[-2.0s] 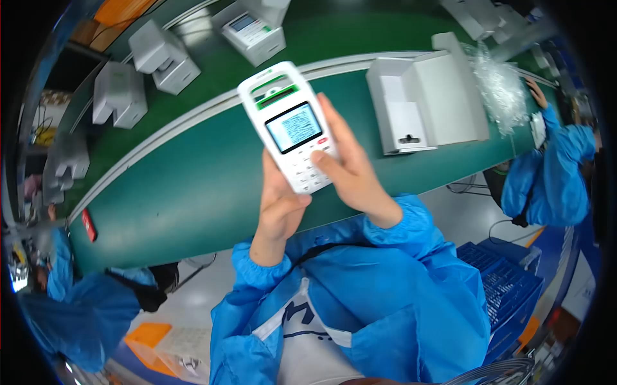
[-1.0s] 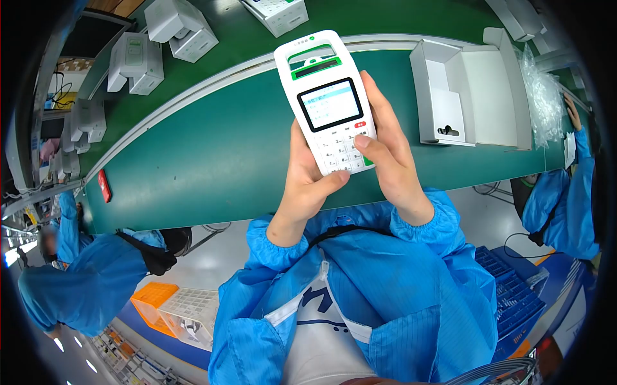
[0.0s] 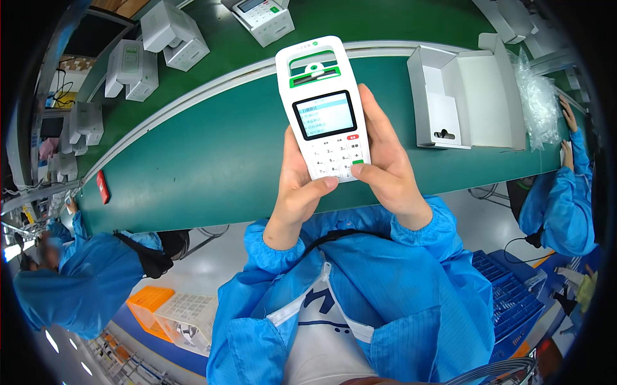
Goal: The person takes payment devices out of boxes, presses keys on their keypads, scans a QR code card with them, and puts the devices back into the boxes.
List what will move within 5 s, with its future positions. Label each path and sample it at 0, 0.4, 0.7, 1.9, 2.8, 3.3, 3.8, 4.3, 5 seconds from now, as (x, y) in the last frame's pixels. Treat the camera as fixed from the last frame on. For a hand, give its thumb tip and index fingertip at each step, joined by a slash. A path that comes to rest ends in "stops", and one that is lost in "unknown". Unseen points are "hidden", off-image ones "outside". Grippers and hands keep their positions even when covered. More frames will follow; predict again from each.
white and green payment device: (322, 112) (331, 110) (332, 109) (362, 132) (378, 126) (462, 99) (454, 93) outside outside
white cardboard box: (461, 98) (461, 98) (461, 98) (461, 98) (461, 98) (491, 94) (479, 87) outside outside
left hand: (334, 180)/(311, 110) (340, 177)/(320, 106) (340, 170)/(321, 106) (245, 149)/(253, 133) (368, 131)/(365, 108) (447, 64)/(435, 58) (258, 115)/(259, 105) (257, 144)/(254, 136) (268, 137)/(266, 130)
right hand: (357, 165)/(362, 88) (363, 165)/(370, 87) (372, 153)/(369, 84) (384, 163)/(339, 137) (413, 143)/(396, 104) (457, 131)/(505, 96) (461, 138)/(468, 124) (367, 9)/outside (489, 26)/(493, 22)

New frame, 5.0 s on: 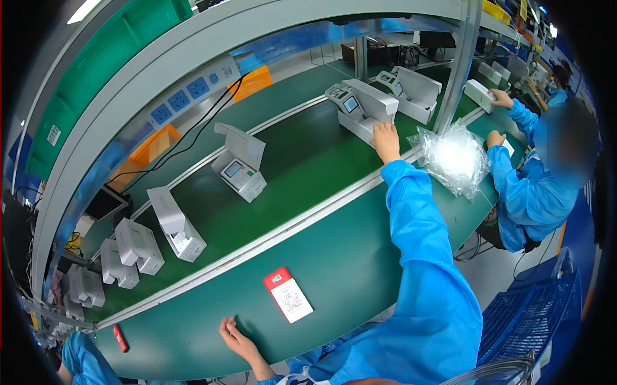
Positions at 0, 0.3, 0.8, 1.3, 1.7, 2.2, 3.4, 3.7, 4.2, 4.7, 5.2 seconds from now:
white and green payment device: (347, 102) (353, 142) (327, 240) (290, 296) (282, 297) (274, 295) (287, 279) (289, 277) (293, 275) (295, 273) (297, 271)
white cardboard box: (368, 115) (372, 150) (361, 252) (366, 228) stops
left hand: (228, 326)/(227, 319) (235, 309)/(235, 299) (302, 217)/(308, 227) (252, 270)/(264, 284) (303, 328)/(268, 288) (299, 328)/(263, 287) (308, 317)/(272, 275) (310, 315)/(274, 272) (314, 316)/(278, 270) (317, 308)/(283, 269) (315, 305)/(282, 268)
right hand: (373, 137)/(374, 129) (367, 185)/(369, 177) (361, 296)/(356, 292) (332, 299)/(323, 276) (303, 279)/(291, 263) (299, 304)/(289, 270) unknown

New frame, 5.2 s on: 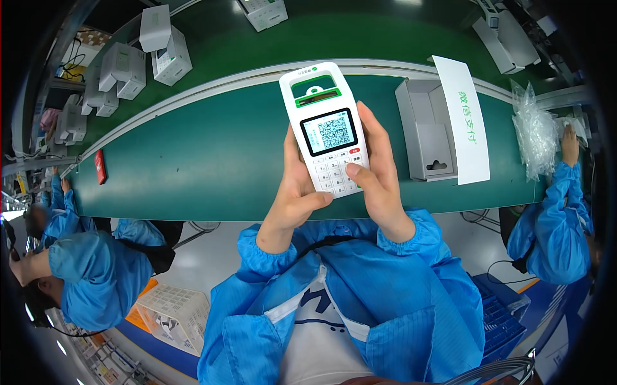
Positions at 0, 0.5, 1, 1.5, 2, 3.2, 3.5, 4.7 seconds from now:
white and green payment device: (326, 130) (330, 132) (335, 130) (339, 128) (337, 128) (337, 122) (334, 122) (332, 117)
left hand: (326, 195)/(301, 115) (322, 160)/(304, 116) (334, 194)/(308, 114) (338, 189)/(313, 113) (342, 192)/(311, 113) (340, 186)/(316, 107) (340, 182)/(314, 110) (342, 172)/(310, 103)
right hand: (349, 166)/(360, 107) (350, 175)/(367, 113) (358, 162)/(368, 108) (361, 158)/(370, 106) (356, 161)/(370, 108) (359, 154)/(370, 101) (357, 155)/(367, 101) unknown

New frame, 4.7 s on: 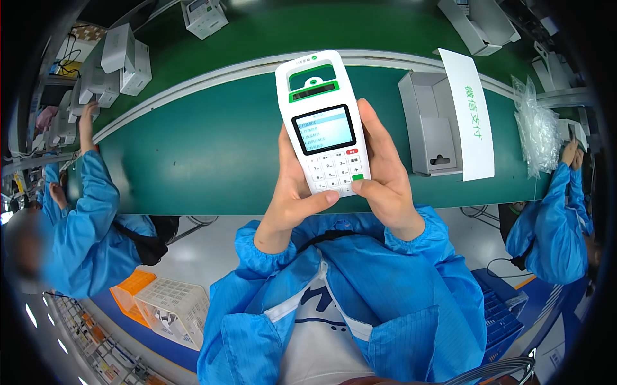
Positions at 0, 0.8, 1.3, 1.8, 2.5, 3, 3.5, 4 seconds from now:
white and green payment device: (323, 126) (331, 125) (347, 146) (351, 149) (362, 148) (327, 145) (404, 145) (459, 134)
white cardboard box: (445, 120) (445, 120) (445, 120) (445, 120) (445, 120) (445, 120) (445, 120) (468, 132)
left hand: (335, 193)/(297, 109) (329, 173)/(307, 111) (245, 141)/(254, 127) (246, 140)/(258, 128) (246, 140)/(258, 129) (296, 156)/(319, 137) (392, 154)/(387, 134) (436, 85)/(437, 78)

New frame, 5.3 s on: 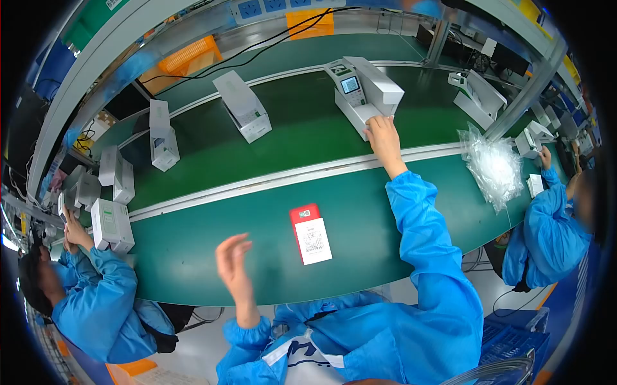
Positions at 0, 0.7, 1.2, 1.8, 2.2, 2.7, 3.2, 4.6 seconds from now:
white and green payment device: (348, 85) (344, 170) (329, 218) (303, 222) (306, 220) (306, 219) (302, 222) (311, 222)
white cardboard box: (368, 98) (402, 199) (399, 183) stops
left hand: (240, 250)/(237, 237) (316, 144)/(330, 160) (295, 211)/(304, 206) (313, 269)/(294, 214) stops
right hand: (369, 133)/(371, 125) (395, 253)/(392, 248) (350, 217)/(345, 196) (328, 232)/(327, 198) (326, 240)/(332, 198) (325, 238)/(331, 196) (322, 240)/(329, 197) (329, 241)/(334, 198)

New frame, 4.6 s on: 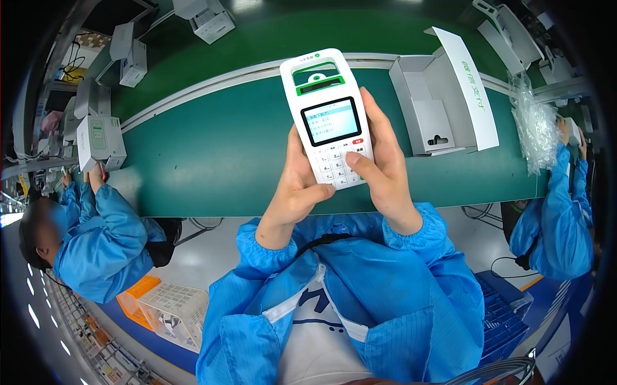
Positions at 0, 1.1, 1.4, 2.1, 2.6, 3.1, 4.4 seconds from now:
white and green payment device: (329, 120) (322, 122) (321, 121) (347, 125) (344, 138) (331, 142) (445, 99)
white cardboard box: (442, 98) (442, 98) (442, 98) (442, 98) (442, 98) (442, 98) (452, 84)
left hand: (329, 189)/(309, 109) (328, 189)/(303, 112) (326, 191)/(304, 112) (293, 144)/(271, 112) (266, 140)/(264, 125) (293, 147)/(318, 133) (399, 59)/(405, 47)
right hand: (350, 153)/(365, 93) (355, 178)/(358, 94) unknown

